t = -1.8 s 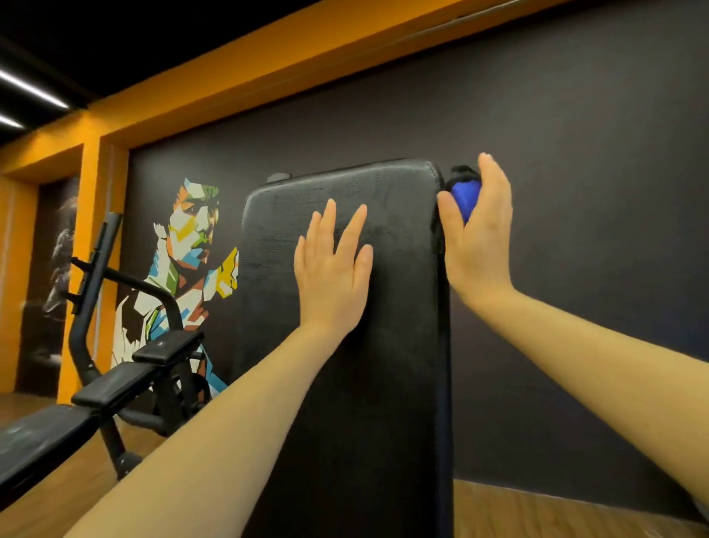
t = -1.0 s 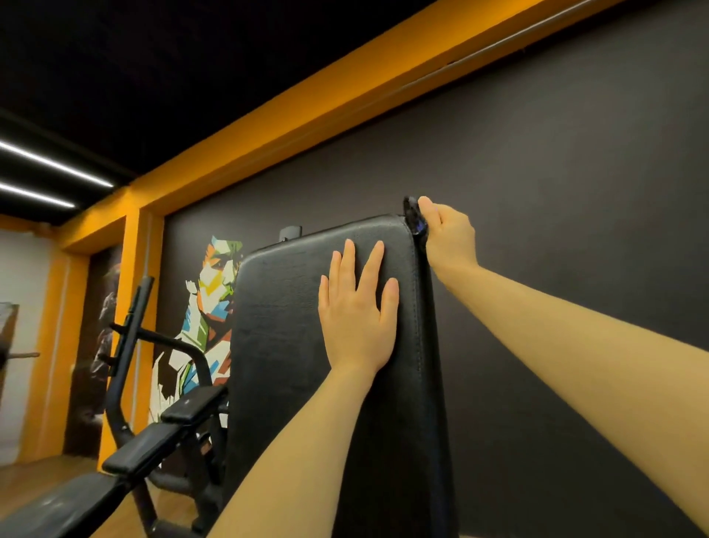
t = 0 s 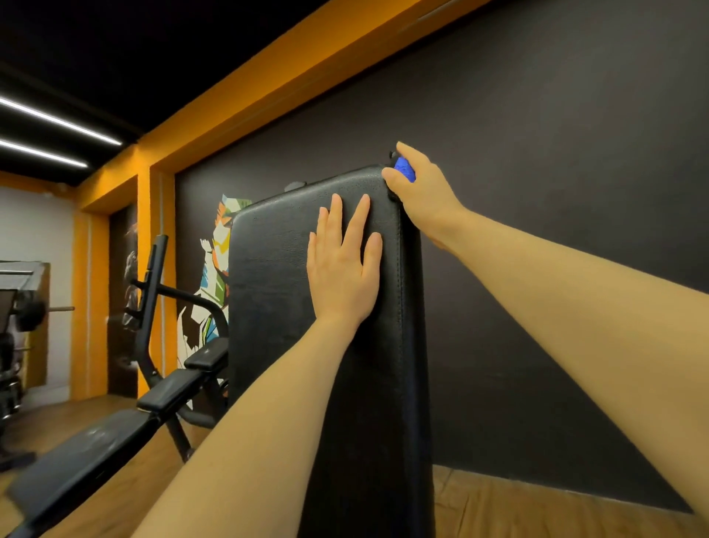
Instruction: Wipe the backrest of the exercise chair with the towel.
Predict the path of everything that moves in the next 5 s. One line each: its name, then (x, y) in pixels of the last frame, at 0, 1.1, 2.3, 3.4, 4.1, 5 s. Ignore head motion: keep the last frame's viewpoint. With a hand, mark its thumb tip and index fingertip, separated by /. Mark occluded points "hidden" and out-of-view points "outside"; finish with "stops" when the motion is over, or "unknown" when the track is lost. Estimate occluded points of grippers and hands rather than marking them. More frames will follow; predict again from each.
blue towel with black trim: (403, 170) (404, 223) (416, 317) (410, 321) (409, 316) (415, 339)
left hand: (371, 234)/(360, 196) (359, 251)/(351, 213) (357, 272)/(349, 232) (358, 271)/(348, 233) (356, 369)/(344, 324) (357, 369)/(347, 324)
right hand: (386, 167)/(399, 143) (386, 224)/(407, 183) (386, 314)/(412, 268) (384, 316)/(412, 272) (382, 309)/(409, 265) (397, 327)/(422, 292)

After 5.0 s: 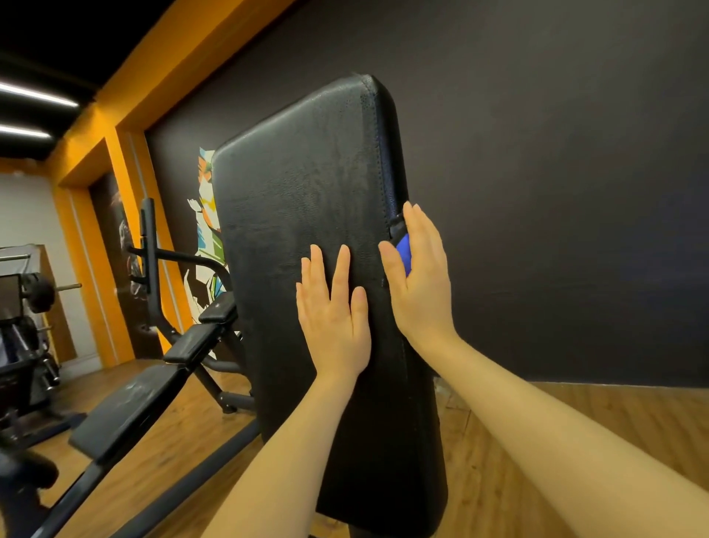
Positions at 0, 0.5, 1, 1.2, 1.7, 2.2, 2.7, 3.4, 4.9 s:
blue towel with black trim: (404, 250) (406, 315) (413, 315) (416, 343) (425, 361) (420, 383) (423, 395) (433, 439) (439, 490)
left hand: (354, 285)/(339, 246) (355, 287)/(338, 248) (361, 337)/(341, 298) (360, 337)/(341, 300) (359, 338)/(340, 299) (358, 337)/(340, 301) (360, 380)/(343, 340) (367, 419)/(348, 378) (365, 419)/(349, 380)
right hand: (385, 240)/(407, 204) (381, 311)/(406, 267) (390, 310)/(412, 264) (393, 336)/(415, 290) (400, 359)/(433, 310) (398, 373)/(413, 326) (397, 389)/(410, 344) (404, 442)/(414, 394) (409, 488)/(431, 441)

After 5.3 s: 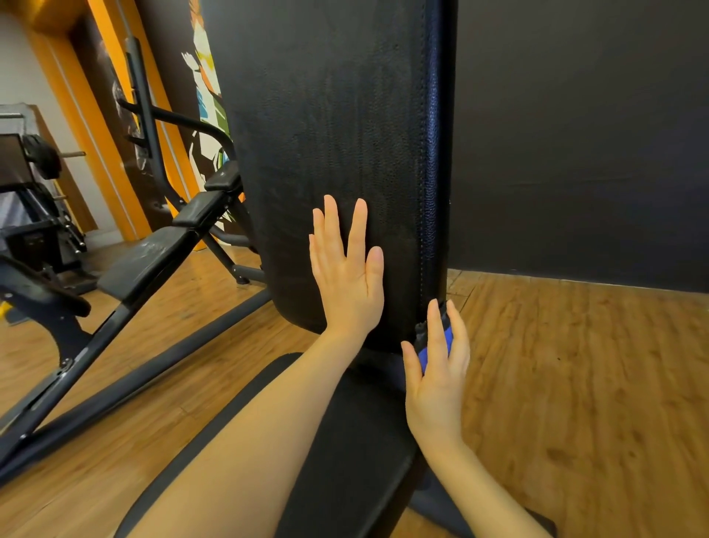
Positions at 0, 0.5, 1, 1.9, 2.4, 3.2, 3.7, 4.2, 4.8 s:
blue towel with black trim: (433, 343) (343, 383) (328, 414) (302, 427) (300, 415) outside outside outside outside
left hand: (368, 241)/(353, 202) (272, 343)/(264, 312) (281, 409)/(284, 375) (312, 424)/(317, 385) (309, 420)/(310, 379) outside outside outside outside
right hand: (403, 345)/(437, 297) (322, 419)/(321, 360) (326, 415)/(341, 364) (342, 414)/(343, 377) (337, 416)/(341, 370) outside outside outside outside

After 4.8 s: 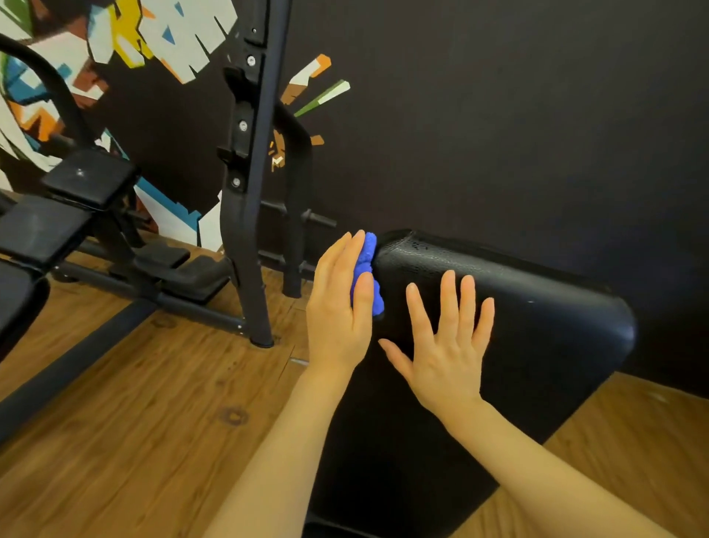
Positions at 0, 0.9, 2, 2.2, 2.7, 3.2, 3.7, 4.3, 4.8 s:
blue towel with black trim: (368, 274) (353, 316) (348, 325) (350, 329) (350, 334) (343, 364) (343, 376) (336, 379) (321, 429)
left hand: (361, 268)/(354, 233) (357, 323)/(347, 280) (353, 328)/(343, 281) (355, 331)/(340, 286) (352, 337)/(347, 296) (341, 362)/(346, 329) (346, 377)/(346, 350) (339, 383)/(335, 351) (326, 428)/(323, 407)
right hand: (386, 328)/(416, 274) (386, 317)/(401, 274) (386, 321)/(399, 274) (386, 320)/(398, 273) (388, 321)/(403, 274) (379, 358)/(388, 318) (376, 361)/(384, 330) (379, 364)/(387, 331) (366, 396)/(378, 368)

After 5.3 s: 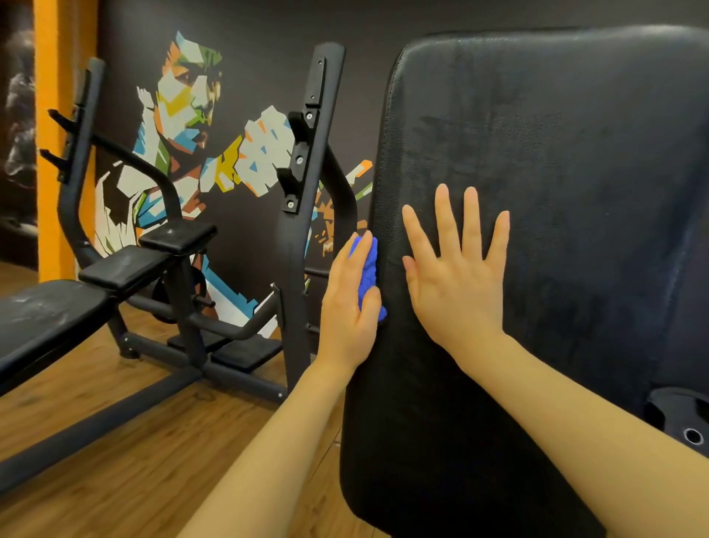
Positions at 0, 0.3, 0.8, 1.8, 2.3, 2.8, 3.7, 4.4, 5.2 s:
blue towel with black trim: (369, 276) (362, 344) (361, 343) (354, 403) (351, 415) (353, 403) (349, 495) (320, 393) outside
left hand: (371, 286)/(364, 236) (368, 352)/(360, 302) (365, 350)/(356, 302) (360, 411)/(351, 357) (357, 421)/(348, 369) (356, 404)/(340, 356) (359, 491)/(330, 442) (328, 420)/(325, 347) outside
right hand: (411, 253)/(417, 204) (413, 267)/(416, 218) (409, 320)/(414, 267) (411, 373)/(417, 321) (412, 374)/(416, 324) (405, 375)/(413, 325) (396, 382)/(412, 328) (429, 436)/(414, 363) (659, 203)/(568, 130)

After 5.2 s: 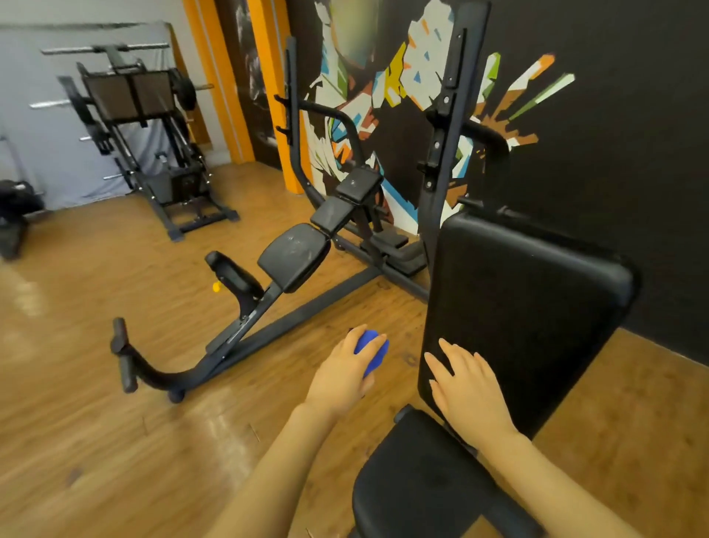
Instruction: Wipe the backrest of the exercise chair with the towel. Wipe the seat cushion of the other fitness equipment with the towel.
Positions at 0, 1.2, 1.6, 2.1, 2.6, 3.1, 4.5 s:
blue towel with black trim: (372, 351) outside outside outside outside (160, 230) (331, 163)
left hand: (373, 367)/(383, 327) outside outside outside outside (160, 234)/(168, 220) (332, 163)/(334, 157)
right hand: (440, 393)/(436, 359) outside outside outside (78, 364)/(98, 339) (192, 256)/(205, 244) (345, 164)/(347, 157)

